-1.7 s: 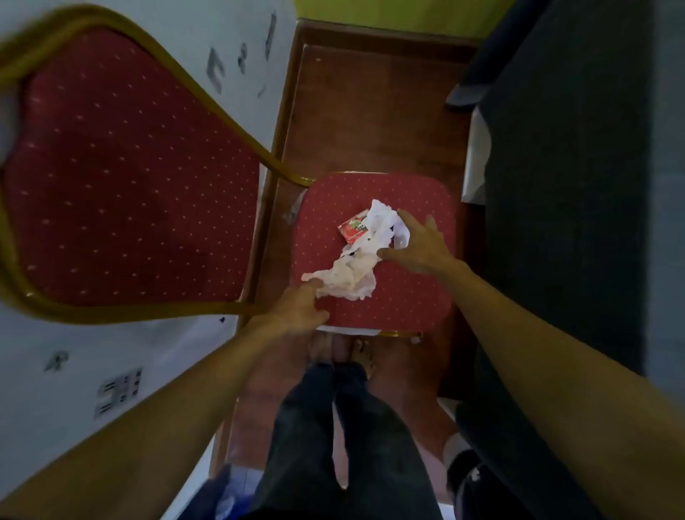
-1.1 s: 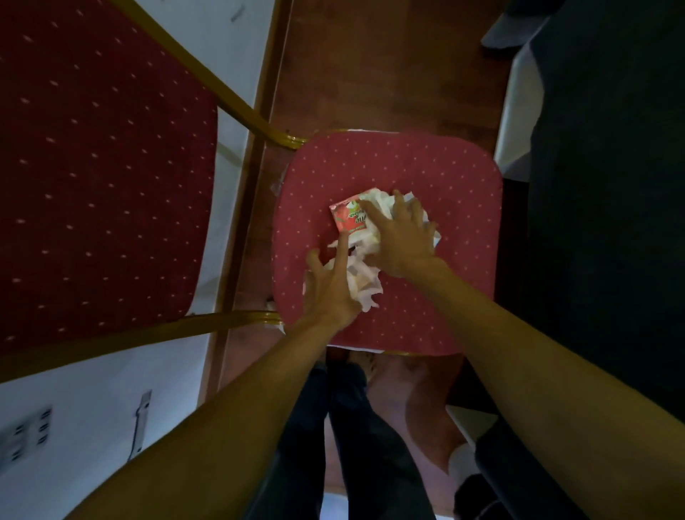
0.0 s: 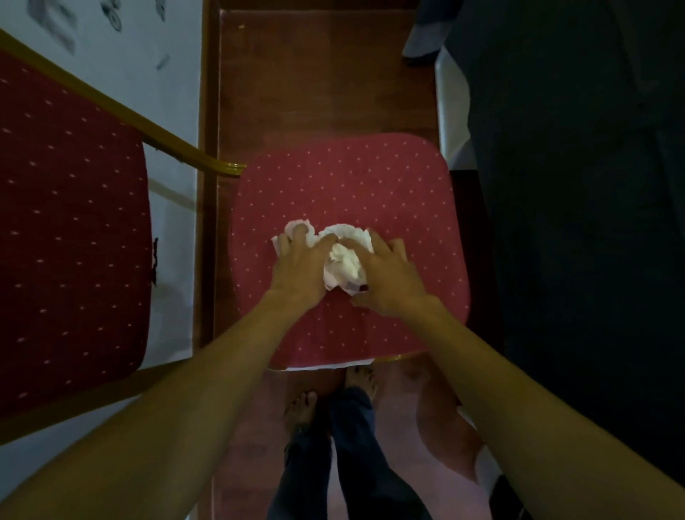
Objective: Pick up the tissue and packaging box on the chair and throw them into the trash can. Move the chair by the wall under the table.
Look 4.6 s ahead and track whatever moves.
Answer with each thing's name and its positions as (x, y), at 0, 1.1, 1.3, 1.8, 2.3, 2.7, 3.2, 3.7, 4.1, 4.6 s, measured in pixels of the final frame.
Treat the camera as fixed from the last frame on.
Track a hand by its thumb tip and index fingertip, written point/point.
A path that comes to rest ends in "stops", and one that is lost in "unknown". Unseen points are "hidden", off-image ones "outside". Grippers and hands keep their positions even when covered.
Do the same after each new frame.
crumpled white tissue: (340, 257) hidden hidden outside outside outside outside hidden hidden hidden
right hand: (351, 298)/(346, 237) outside unknown

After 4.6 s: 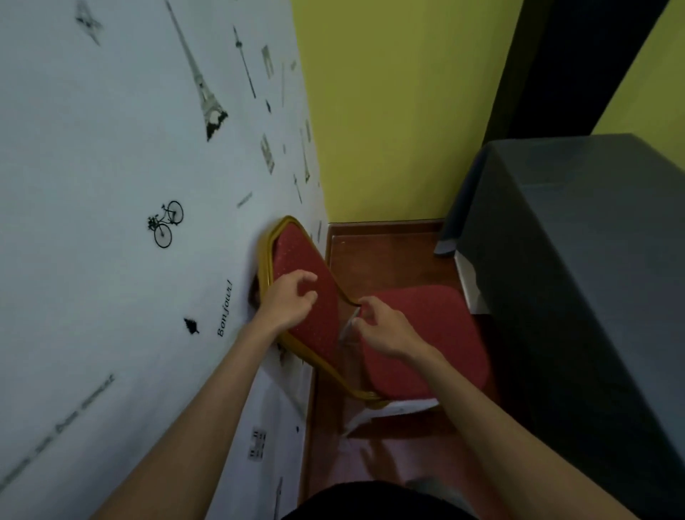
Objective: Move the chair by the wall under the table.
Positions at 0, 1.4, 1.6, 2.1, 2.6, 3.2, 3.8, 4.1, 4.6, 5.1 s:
red chair with gold frame: (369, 338) (407, 322) (432, 314) (474, 315) (484, 314) (471, 283) (483, 274) (486, 278) (489, 278) (474, 272)
left hand: (315, 291)/(317, 278) (351, 278)/(350, 258) (394, 278)/(389, 256) (467, 278)/(453, 262) (445, 255)/(466, 255) (443, 225)/(459, 223) (475, 221)/(486, 218) (481, 227)/(491, 221) (481, 227)/(491, 221) (550, 291)/(565, 286)
right hand: (356, 318)/(360, 301) (332, 317)/(363, 287) (377, 322)/(399, 291) (447, 326)/(459, 295) (460, 317)/(480, 293) (457, 274)/(469, 249) (489, 278)/(495, 249) (494, 278)/(502, 250) (494, 281)/(507, 267) (526, 322)/(534, 315)

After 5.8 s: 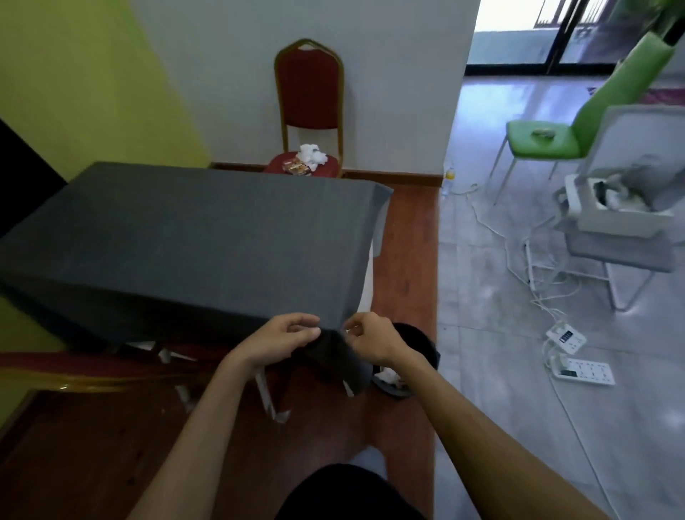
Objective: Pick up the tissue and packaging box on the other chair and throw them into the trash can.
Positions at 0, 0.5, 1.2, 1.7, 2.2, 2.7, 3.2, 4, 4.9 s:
crumpled white tissue: (311, 157) (311, 157) (311, 157) (311, 157) (311, 157) (311, 157) (311, 157) (319, 164) (363, 143)
brown snack box: (295, 166) (295, 166) (295, 166) (295, 166) (295, 166) (295, 166) (295, 166) (303, 164) (356, 125)
left hand: (319, 331)/(321, 321) (346, 279)/(344, 276) (401, 230)/(397, 231) (438, 206)/(432, 207) (424, 168)/(418, 170) (392, 140)/(387, 143) (342, 147)/(341, 151) (319, 162)/(299, 167) (366, 117)/(345, 123)
right hand: (352, 335)/(346, 330) (380, 275)/(373, 272) (420, 228)/(412, 229) (456, 198)/(447, 200) (434, 165)/(427, 167) (403, 136)/(398, 138) (347, 139)/(343, 141) (320, 166)/(319, 169) (359, 139)/(348, 142)

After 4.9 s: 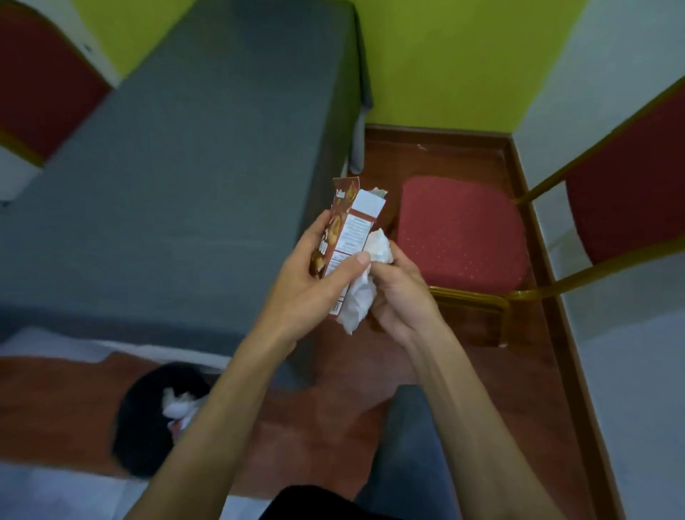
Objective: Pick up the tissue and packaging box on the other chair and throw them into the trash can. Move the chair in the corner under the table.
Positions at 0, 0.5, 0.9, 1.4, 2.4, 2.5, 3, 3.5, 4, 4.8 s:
crumpled white tissue: (364, 281) (121, 371) (129, 407) (168, 415) (187, 454) (187, 454) hidden hidden hidden hidden
brown snack box: (347, 238) (70, 399) (99, 407) (144, 410) (153, 459) (153, 459) hidden hidden hidden hidden
red chair with gold frame: (508, 238) (508, 238) (508, 238) (508, 238) (508, 238) (508, 238) (508, 238) (508, 238) (547, 221) (497, 225)
left hand: (366, 253)/(339, 206) (74, 416)/(72, 384) (108, 414)/(103, 395) (155, 423)/(156, 416) (334, 443)/(345, 407) (387, 426)/(396, 397) outside/(676, 321) outside outside outside
right hand: (354, 265)/(352, 244) (108, 401)/(134, 381) (116, 424)/(124, 410) (168, 417)/(174, 392) (371, 436)/(368, 416) (422, 425)/(415, 409) outside outside outside outside

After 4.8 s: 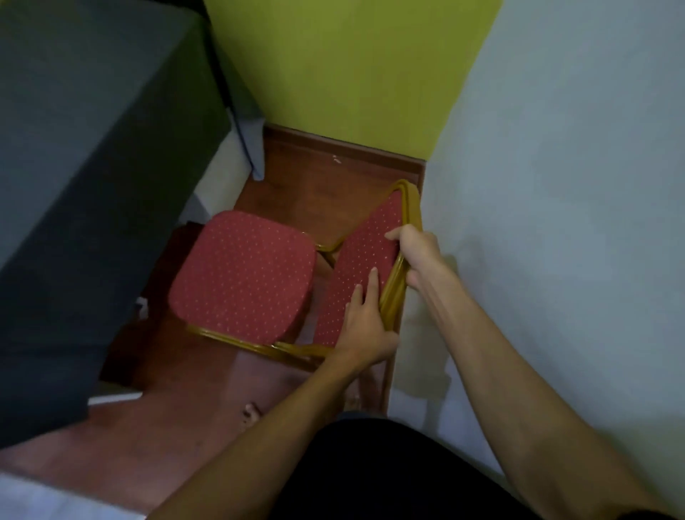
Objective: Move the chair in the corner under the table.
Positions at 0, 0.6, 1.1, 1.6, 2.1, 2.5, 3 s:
red chair with gold frame: (305, 284) (187, 247) (145, 218) (147, 195) (138, 195) (131, 200) (132, 202)
left hand: (391, 337)/(371, 268) (231, 293)/(231, 239) (180, 249)/(183, 196) (176, 247)/(180, 190) (148, 248)/(155, 191) (158, 248)/(161, 191) (155, 247)/(156, 192)
right hand: (385, 241)/(386, 238) (225, 204)/(237, 215) (183, 170)/(192, 173) (192, 170)/(195, 171) (158, 167)/(164, 172) (162, 158)/(165, 175) (152, 151)/(162, 176)

